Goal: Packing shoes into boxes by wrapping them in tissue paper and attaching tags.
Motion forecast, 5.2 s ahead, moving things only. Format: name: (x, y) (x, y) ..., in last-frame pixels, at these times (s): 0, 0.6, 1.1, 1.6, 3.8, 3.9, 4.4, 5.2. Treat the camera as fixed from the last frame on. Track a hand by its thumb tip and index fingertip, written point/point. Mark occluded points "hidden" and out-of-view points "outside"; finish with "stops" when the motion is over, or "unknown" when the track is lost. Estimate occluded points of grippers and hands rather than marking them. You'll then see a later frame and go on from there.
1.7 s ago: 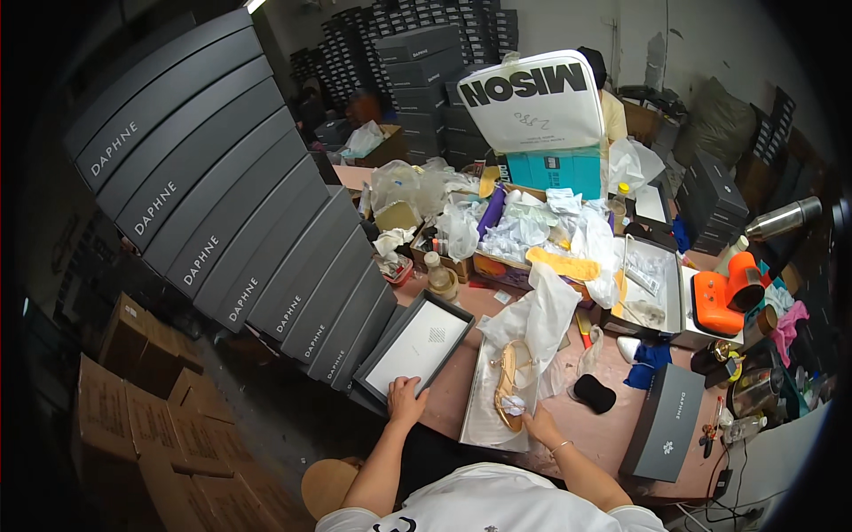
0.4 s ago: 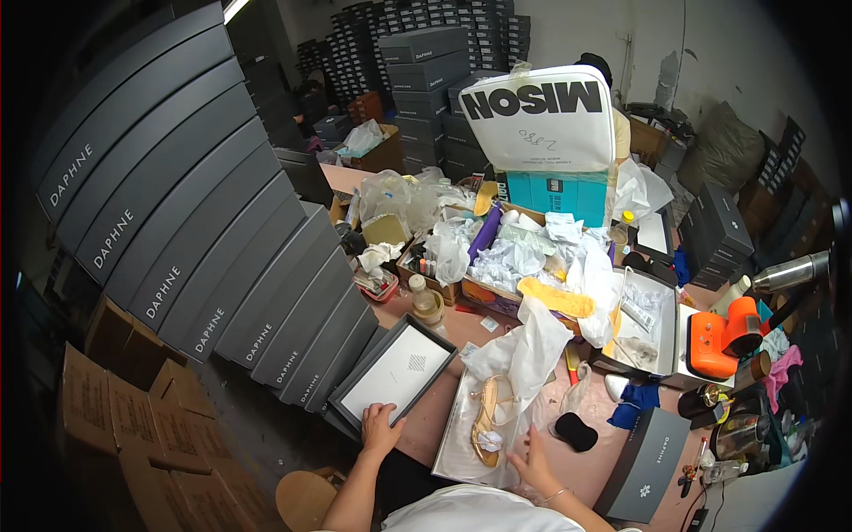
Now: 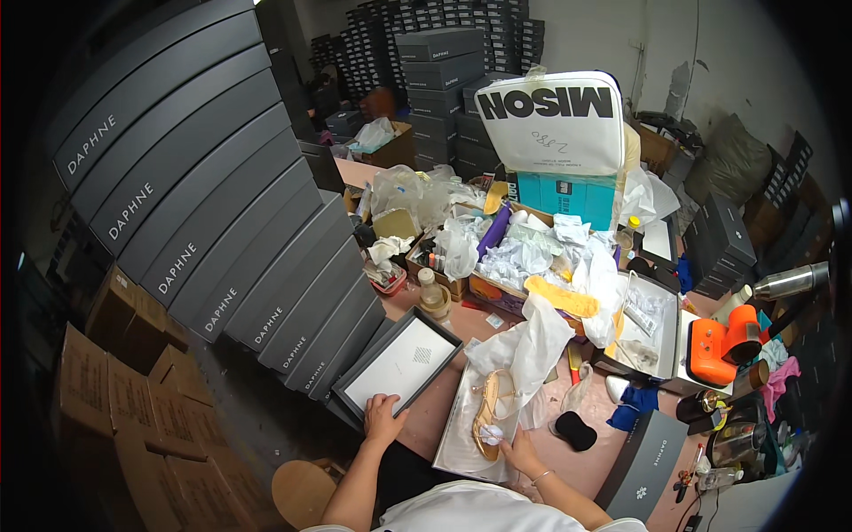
gray shoebox lid with white inside: (400, 367) (400, 368) (398, 369) (415, 364) (666, 470) stops
open shoebox with gold sandal and tissue: (486, 419) (484, 418) (485, 418) (484, 420) (569, 280) stops
gray shoebox lid with white inside: hidden hidden hidden hidden (384, 381) (384, 382) (424, 400) (462, 396)
gray shoebox base: hidden hidden hidden hidden (415, 395) (415, 396) (426, 410) (484, 422)
right hand: (500, 443)/(517, 421) (502, 442)/(518, 420) (502, 443)/(518, 420) (502, 441)/(516, 420) (689, 481)/(706, 465) (687, 470)/(704, 454) (469, 447)/(480, 435) (441, 444)/(445, 436)

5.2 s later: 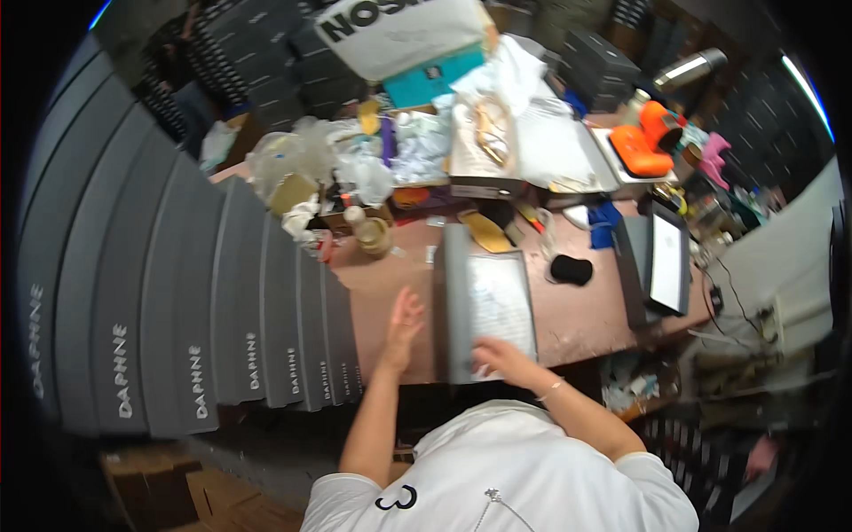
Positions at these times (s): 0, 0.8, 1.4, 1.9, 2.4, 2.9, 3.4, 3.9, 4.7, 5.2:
gray shoebox lid with white inside: (457, 303) (388, 310) stops
striped white lining paper: (498, 303) (447, 300) (427, 303) (426, 303) (440, 287) stops
small white and blue tags: hidden (476, 309) (476, 313) (488, 334) (502, 326) (461, 331) (452, 341) hidden hidden hidden
white tissue wrap: hidden (495, 283) (495, 283) (495, 283) (495, 283) (495, 283) (503, 297) (494, 305) (454, 349) (403, 331)
gold strappy sandal: hidden hidden hidden hidden hidden hidden (500, 297) (493, 304) (504, 314) (505, 286)
left hand: (414, 310)/(405, 293) (524, 342)/(523, 323) (463, 314)/(470, 294) (475, 315)/(479, 304) (485, 323)/(493, 304) (461, 324)/(470, 322) (459, 339)/(462, 335) (469, 327)/(466, 315) (409, 318)/(427, 317) (389, 328)/(383, 298)
right hand: (479, 354)/(473, 347) (440, 372)/(430, 355) (479, 341)/(478, 315) (494, 344)/(495, 329) (507, 334)/(508, 318) (489, 325)/(493, 307) (509, 330)/(506, 315) (502, 321)/(503, 302) (526, 298)/(518, 297) (554, 304)/(536, 300)

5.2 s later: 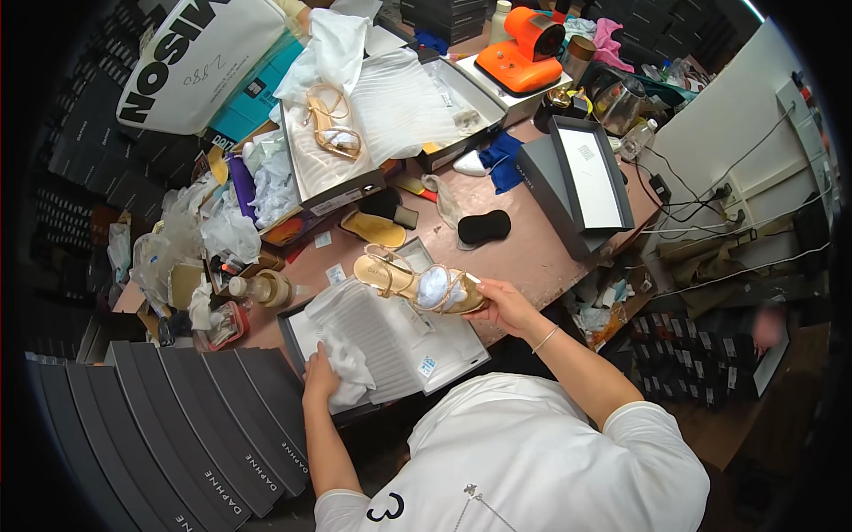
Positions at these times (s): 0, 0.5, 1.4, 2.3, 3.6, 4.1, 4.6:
striped white lining paper: (377, 339) (377, 339) (377, 339) (424, 303) (418, 312) (421, 304) (481, 282)
white tissue wrap: (345, 364) (327, 370) stops
gold strappy sandal: (418, 283) (424, 378) (438, 343) (497, 272) stops
left hand: (333, 364)/(313, 338) (422, 340)/(433, 333) (417, 320)/(429, 317) (415, 312)/(401, 313) (425, 310)/(425, 303) (427, 302)/(422, 310) (446, 349)/(439, 332)
right hand: (478, 283)/(458, 283) (449, 318)/(444, 329) (451, 336)/(453, 311) (460, 300)/(452, 293) (484, 307)/(475, 297) (479, 360)/(473, 360) (478, 255)/(473, 237)

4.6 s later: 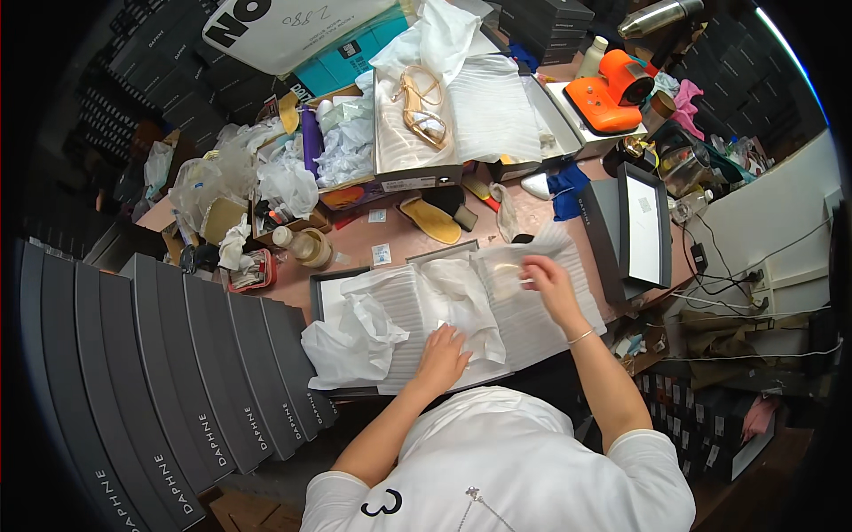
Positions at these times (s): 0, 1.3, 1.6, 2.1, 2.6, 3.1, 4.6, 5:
striped white lining paper: (531, 299) (434, 303) stops
white tissue wrap: (462, 302) (418, 302) (431, 306) (386, 289) (362, 333) stops
gold strappy sandal: hidden (423, 323) (437, 316) (513, 281) (506, 323) (489, 373) (465, 371) (463, 383)
black oval sponge: (524, 239) (524, 239) (524, 239) (524, 239) (524, 239) (524, 239) (530, 249) (499, 217)
pale blue paper stuffing ball: hidden (433, 336) (470, 317) (524, 288) (523, 321) (498, 365) (466, 376) (462, 386)
left hand: (472, 354)/(469, 336) (411, 312)/(422, 298) (361, 314)/(398, 287) (325, 296)/(341, 276) (423, 284)/(437, 271) (467, 390)/(488, 360) (463, 351)/(452, 336) (461, 368)/(467, 365)
right hand: (526, 273)/(525, 255) (465, 358)/(459, 340) (483, 346)/(476, 325) (563, 292)/(545, 283) (564, 288)/(538, 287) (563, 294)/(557, 281) (540, 262)/(534, 236) (507, 232)/(498, 207)

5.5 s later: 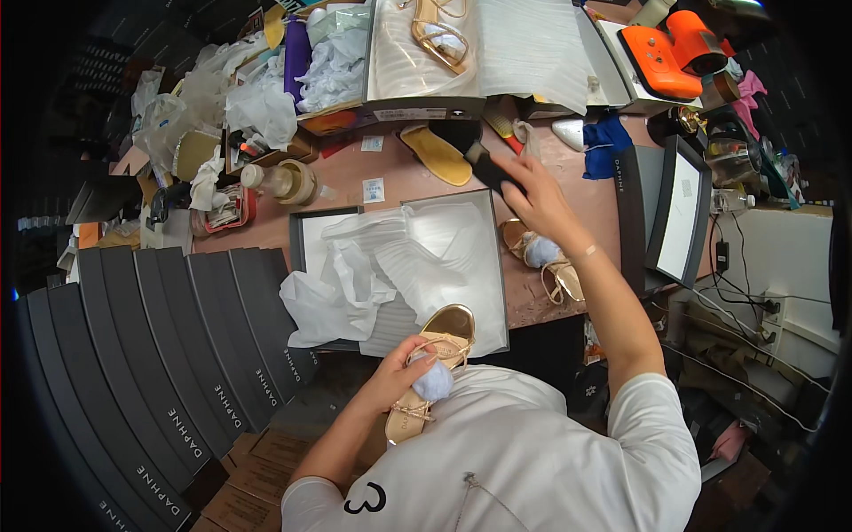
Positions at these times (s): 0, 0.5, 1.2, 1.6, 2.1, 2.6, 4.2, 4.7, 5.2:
gold strappy sandal: (430, 374) (435, 398) (449, 403) (439, 395) (435, 407) (439, 402) (451, 363) (443, 358) (431, 311)
black oval sponge: (498, 173) (484, 349) (506, 321) (542, 347) (475, 360) (501, 386) (495, 301) (508, 293) (547, 202)
pale blue paper stuffing ball: (431, 378) (442, 401) (448, 411) (439, 403) (440, 411) (440, 411) (453, 372) (445, 369) (441, 315)
left hand: (432, 361)/(435, 353) (458, 396)/(455, 384) (463, 406)/(460, 391) (454, 395)/(459, 386) (455, 405)/(461, 401) (456, 406)/(461, 402) (463, 360)/(464, 347) (456, 358)/(456, 343) (435, 299)/(428, 270)
right hand: (503, 190)/(494, 164) (489, 372)/(479, 361) (509, 340)/(507, 328) (545, 350)/(548, 326) (482, 383)/(477, 375) (501, 397)/(496, 390) (497, 332)/(488, 319) (498, 316)/(495, 309) (502, 272)/(510, 233)

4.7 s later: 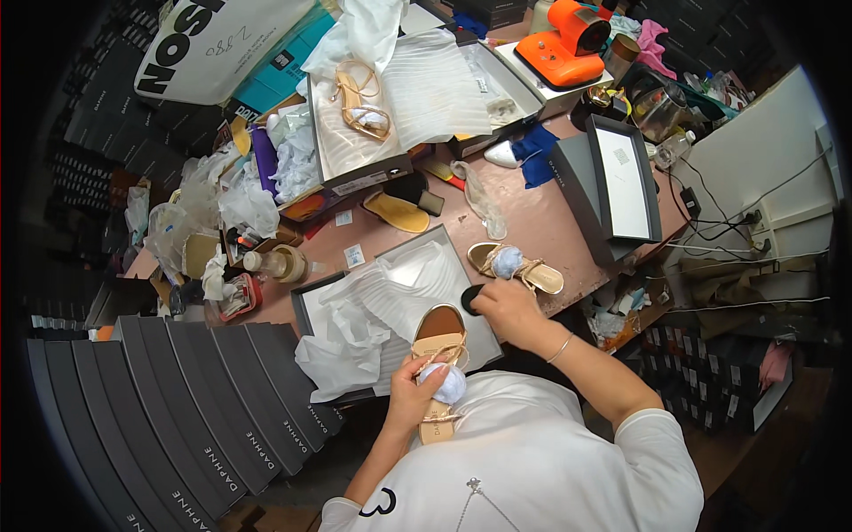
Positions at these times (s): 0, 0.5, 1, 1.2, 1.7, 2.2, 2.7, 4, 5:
gold strappy sandal: (439, 374) (419, 337) (435, 352) (437, 359) (440, 358) (437, 362) (437, 359) (422, 354) (386, 331)
black oval sponge: (475, 301) (486, 218) stops
pale blue paper stuffing ball: (443, 383) (429, 339) (450, 354) (446, 365) (433, 351) (437, 347) (437, 342) (407, 326) hidden
left hand: (449, 370)/(448, 359) (418, 325)/(410, 306) (431, 354)/(420, 330) (429, 356)/(424, 340) (420, 345)/(419, 325) (430, 359)/(422, 334) (431, 352)/(419, 335) (401, 339)/(391, 332) (391, 316)/(409, 302)
right hand: (475, 324)/(469, 318) (464, 285)/(461, 252) (459, 366)/(449, 337) (457, 375)/(443, 346) (445, 360)/(427, 333) (448, 363)/(441, 327) (449, 351)/(444, 328) (442, 344)/(435, 313) (553, 280)/(536, 251)

